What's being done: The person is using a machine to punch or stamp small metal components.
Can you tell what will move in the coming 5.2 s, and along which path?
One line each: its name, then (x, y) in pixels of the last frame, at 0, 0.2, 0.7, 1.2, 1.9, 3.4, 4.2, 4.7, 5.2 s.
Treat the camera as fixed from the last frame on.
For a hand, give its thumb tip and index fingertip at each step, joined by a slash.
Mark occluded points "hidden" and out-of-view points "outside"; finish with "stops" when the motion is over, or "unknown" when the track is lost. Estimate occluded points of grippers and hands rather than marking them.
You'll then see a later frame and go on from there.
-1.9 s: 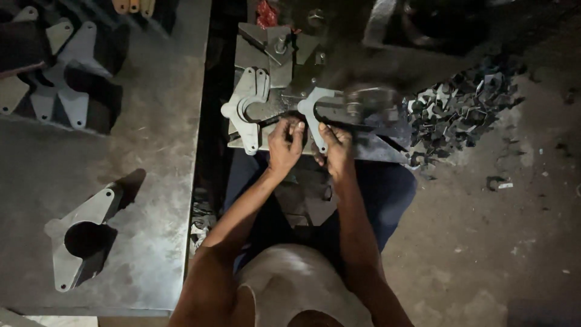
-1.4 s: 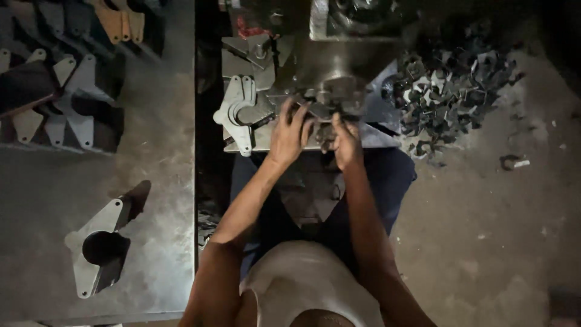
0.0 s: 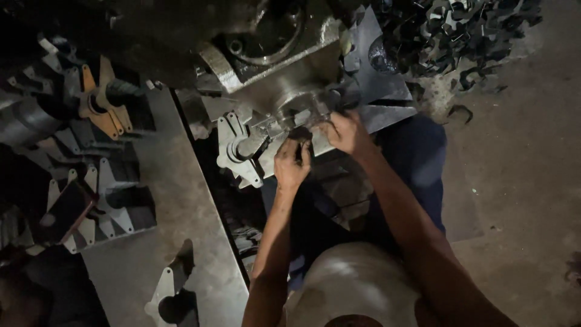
grey notched metal plate: (313, 116) (309, 110) (330, 125) hidden hidden hidden hidden hidden hidden
grey notched metal plate: (229, 158) (229, 158) (233, 158) (225, 155) (282, 137) (285, 143) (304, 119) (302, 119) (296, 111)
left hand: (306, 142)/(304, 139) (306, 144)/(303, 141) (233, 161)/(213, 167) (233, 161)/(220, 158) (280, 154)/(280, 154) (284, 143)/(285, 143) (293, 144)/(291, 140) (293, 143)/(290, 139) (286, 152)/(282, 150)
right hand: (323, 124)/(321, 116) (323, 116)/(332, 87) (351, 115)/(345, 106) (318, 147)/(311, 152) (300, 141)/(303, 150) (320, 143)/(313, 140) (313, 134)/(301, 130) (308, 132)/(301, 120) (310, 119)/(313, 114)

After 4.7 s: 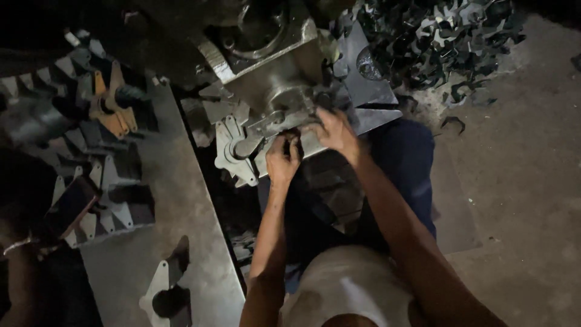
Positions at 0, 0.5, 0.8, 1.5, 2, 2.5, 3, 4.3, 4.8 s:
grey notched metal plate: (304, 115) (298, 108) (397, 67) hidden hidden hidden hidden hidden hidden
grey notched metal plate: (225, 159) (225, 159) (214, 159) (254, 160) (274, 134) (275, 136) (284, 133) (298, 113) (297, 115)
left hand: (294, 140)/(292, 136) (287, 148)/(283, 147) (222, 166)/(206, 169) (252, 162)/(243, 163) (273, 151)/(271, 153) (275, 151)/(277, 156) (276, 157)/(269, 154) (284, 140)/(283, 136) (278, 145)/(276, 143)
right hand: (309, 128)/(303, 116) (312, 116)/(314, 111) (387, 79)/(373, 78) (290, 173)/(287, 181) (295, 142)/(298, 151) (296, 144)/(299, 154) (293, 132)/(290, 148) (307, 126)/(298, 120) (300, 124)/(306, 102)

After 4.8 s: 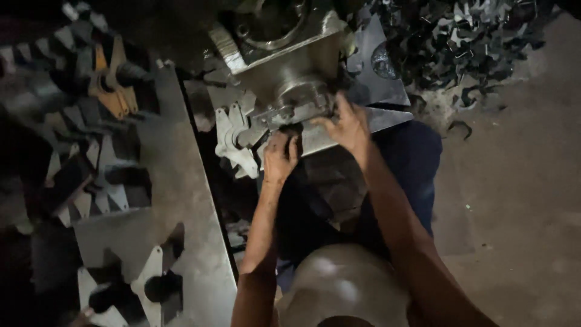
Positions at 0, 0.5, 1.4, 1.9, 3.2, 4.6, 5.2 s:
grey notched metal plate: (313, 109) (344, 103) hidden hidden hidden hidden hidden
grey notched metal plate: (227, 147) (215, 151) (275, 129) (276, 134) (292, 119) (354, 103) hidden
grey notched metal plate: hidden hidden (217, 161) (217, 161) (217, 161) (199, 150) (265, 143)
left hand: (289, 138)/(288, 135) (209, 151)/(201, 160) (267, 134)/(269, 143) (268, 152)/(270, 153) (283, 144)/(284, 142) (205, 159)/(197, 167) (265, 156)/(270, 163)
right hand: (316, 118)/(324, 96) (352, 106)/(349, 96) (290, 143)/(292, 154) (294, 143)/(297, 155) (301, 129)/(294, 126) (371, 101)/(349, 97) (281, 153)/(282, 163)

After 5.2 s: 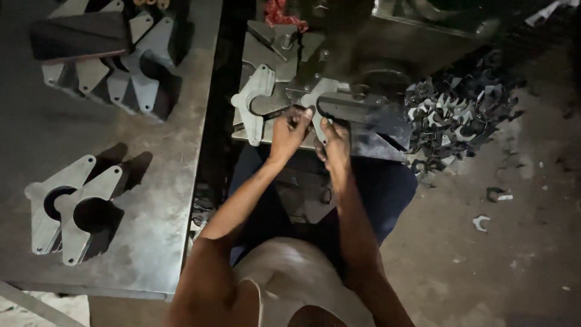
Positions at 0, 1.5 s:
grey notched metal plate: (312, 101) (348, 96)
left hand: (308, 114)/(305, 124) (316, 108)/(319, 105)
right hand: (325, 121)/(316, 131) (345, 117)/(342, 107)

